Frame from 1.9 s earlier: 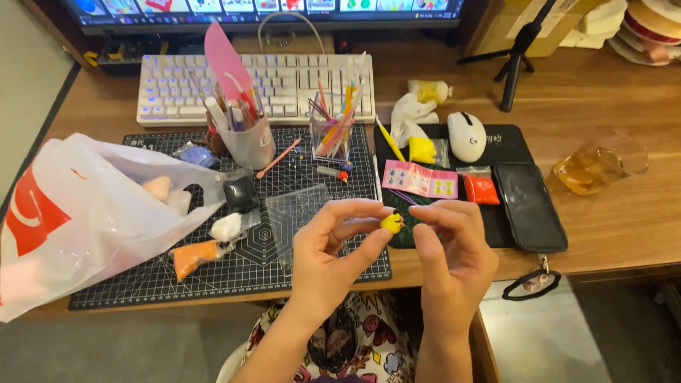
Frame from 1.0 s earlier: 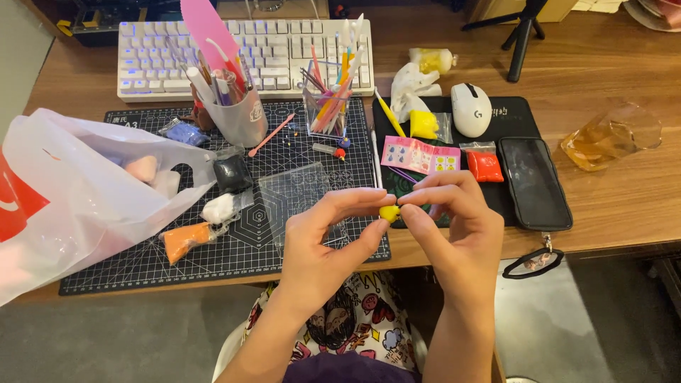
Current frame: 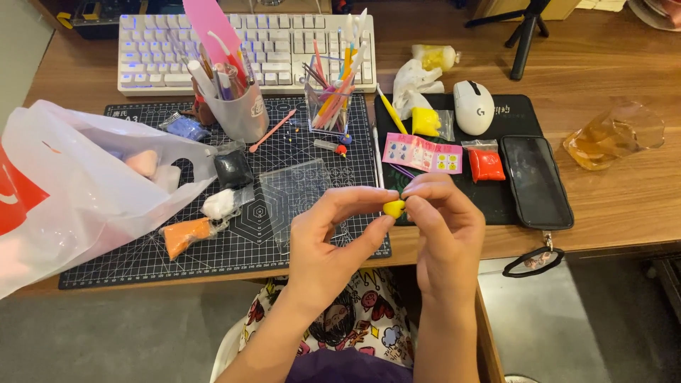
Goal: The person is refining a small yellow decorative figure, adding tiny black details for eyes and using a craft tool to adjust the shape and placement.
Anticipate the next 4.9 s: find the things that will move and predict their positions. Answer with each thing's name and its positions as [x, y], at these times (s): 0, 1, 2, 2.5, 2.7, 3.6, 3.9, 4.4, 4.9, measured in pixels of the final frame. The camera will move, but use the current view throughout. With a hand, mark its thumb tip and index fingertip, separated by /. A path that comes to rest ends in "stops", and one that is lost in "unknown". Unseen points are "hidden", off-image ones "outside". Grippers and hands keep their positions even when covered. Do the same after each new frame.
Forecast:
small yellow clay bird figure: [394, 209] [397, 211] [392, 208] [390, 211] [381, 205] [373, 221] [367, 231] [356, 237] [320, 236]
left hand: [392, 221]/[386, 196] [392, 225]/[386, 192] [389, 221]/[383, 193] [387, 222]/[384, 196] [383, 218]/[374, 190] [370, 234]/[372, 204] [370, 243]/[366, 214] [359, 243]/[352, 219] [322, 242]/[320, 222]
right hand: [412, 203]/[409, 202] [416, 205]/[409, 198] [407, 203]/[403, 197] [411, 210]/[406, 193] [411, 215]/[413, 194] [377, 230]/[365, 229] [375, 239]/[361, 243] [365, 246]/[352, 249] [335, 243]/[321, 238]

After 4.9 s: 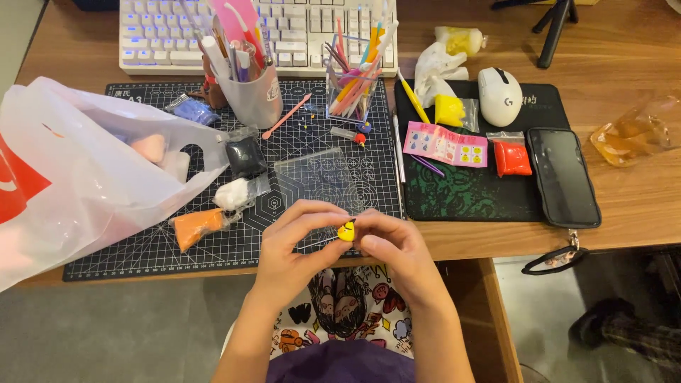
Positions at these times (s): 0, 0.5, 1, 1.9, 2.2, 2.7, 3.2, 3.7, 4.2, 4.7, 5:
small yellow clay bird figure: [346, 232] [338, 237] [335, 240] [323, 206] [327, 211] [327, 216] [337, 230] stops
silver craft knife: [399, 148] [399, 148] [399, 148] [399, 148] [397, 153] [411, 142] [465, 277] [460, 269] [431, 301] [426, 299] [420, 299]
left hand: [349, 240]/[347, 218] [338, 243]/[343, 224] [332, 253]/[330, 224] [321, 216]/[324, 187] [324, 220]/[329, 188] [324, 229]/[324, 191] [334, 242]/[335, 210] [338, 251]/[340, 219] [339, 248]/[341, 217] stops
right hand: [361, 240]/[344, 233] [341, 241]/[331, 244] [340, 247]/[328, 246] [398, 159]/[403, 142] [394, 176]/[404, 145] [419, 157]/[399, 147] [524, 283]/[468, 255] [450, 250]/[435, 239] [401, 261]/[415, 255] [394, 260]/[406, 255] [388, 259]/[400, 256]

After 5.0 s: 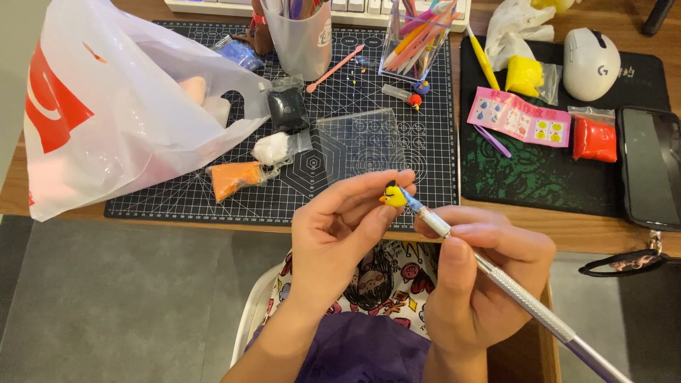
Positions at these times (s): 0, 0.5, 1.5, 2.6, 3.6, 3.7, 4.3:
small yellow clay bird figure: [395, 196] [393, 195] [396, 189] [393, 187] [391, 181] stops
silver craft knife: [513, 289] [498, 286] [473, 292] [483, 278] [446, 284] [443, 284] [460, 271]
left hand: [392, 212]/[397, 178] [393, 212]/[397, 178] [396, 206]/[395, 173] [397, 205]/[396, 169] [392, 199]/[388, 162] stops
right hand: [459, 236]/[470, 234] [452, 234]/[464, 232] [421, 247]/[437, 236] [427, 235]/[443, 228] [399, 238]/[411, 227] [397, 238]/[410, 227] [414, 242]/[427, 229]

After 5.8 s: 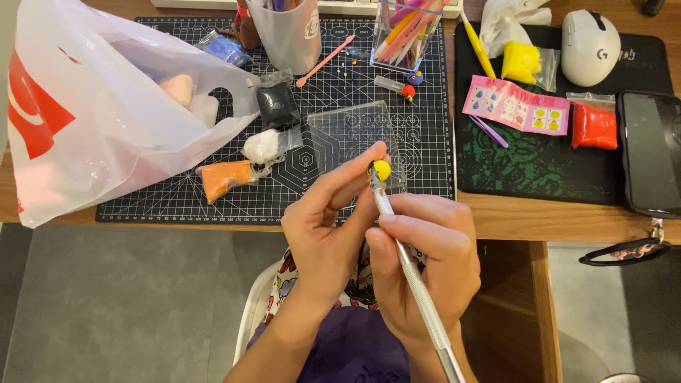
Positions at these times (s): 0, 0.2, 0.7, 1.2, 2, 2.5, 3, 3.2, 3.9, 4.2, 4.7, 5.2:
silver craft knife: [417, 285] [449, 282] [444, 280] [440, 278] [437, 278] [439, 280] [443, 281] [447, 280] [448, 281] [445, 282] [457, 282] [457, 282]
right hand: [379, 237]/[392, 221] [404, 230]/[419, 216] [396, 225]/[409, 213] [394, 227]/[408, 215] [391, 229]/[405, 217] [395, 228]/[409, 216] [400, 227]/[406, 216] [402, 223]/[411, 214] [403, 224]/[411, 216] [403, 227]/[411, 218] [407, 227]/[418, 217] [408, 226]/[416, 218]

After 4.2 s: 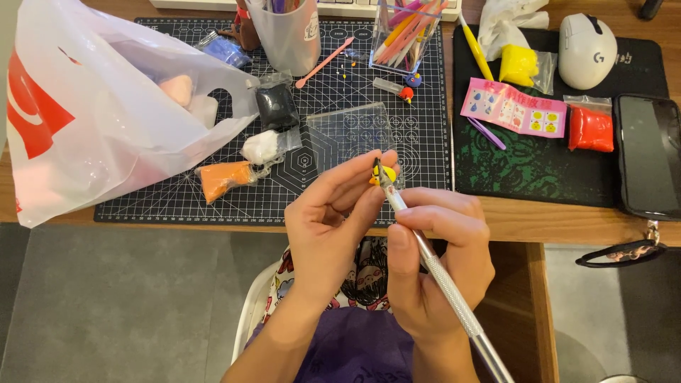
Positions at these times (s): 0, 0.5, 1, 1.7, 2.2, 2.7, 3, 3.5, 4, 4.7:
silver craft knife: [445, 282] [456, 283] stops

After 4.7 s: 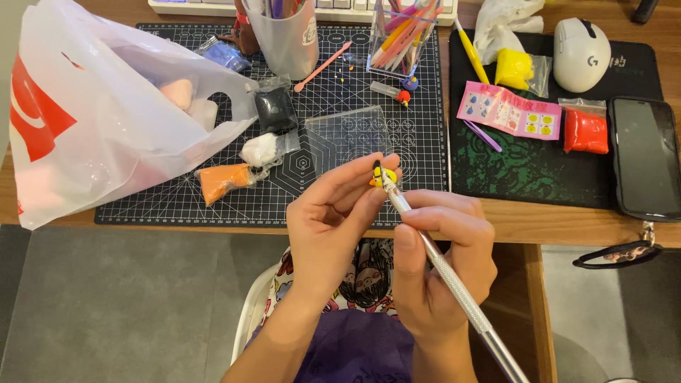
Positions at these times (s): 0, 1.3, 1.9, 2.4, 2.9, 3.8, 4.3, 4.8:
silver craft knife: [453, 282] [458, 282] [460, 282] [465, 284] [461, 283] [458, 285] [456, 284] [480, 289]
right hand: [407, 228]/[413, 217] [411, 229]/[416, 219] [411, 230]/[417, 219] [415, 231]/[421, 221] [413, 230]/[418, 219] [415, 232]/[418, 223] [413, 231]/[417, 222] [433, 239]/[441, 224]

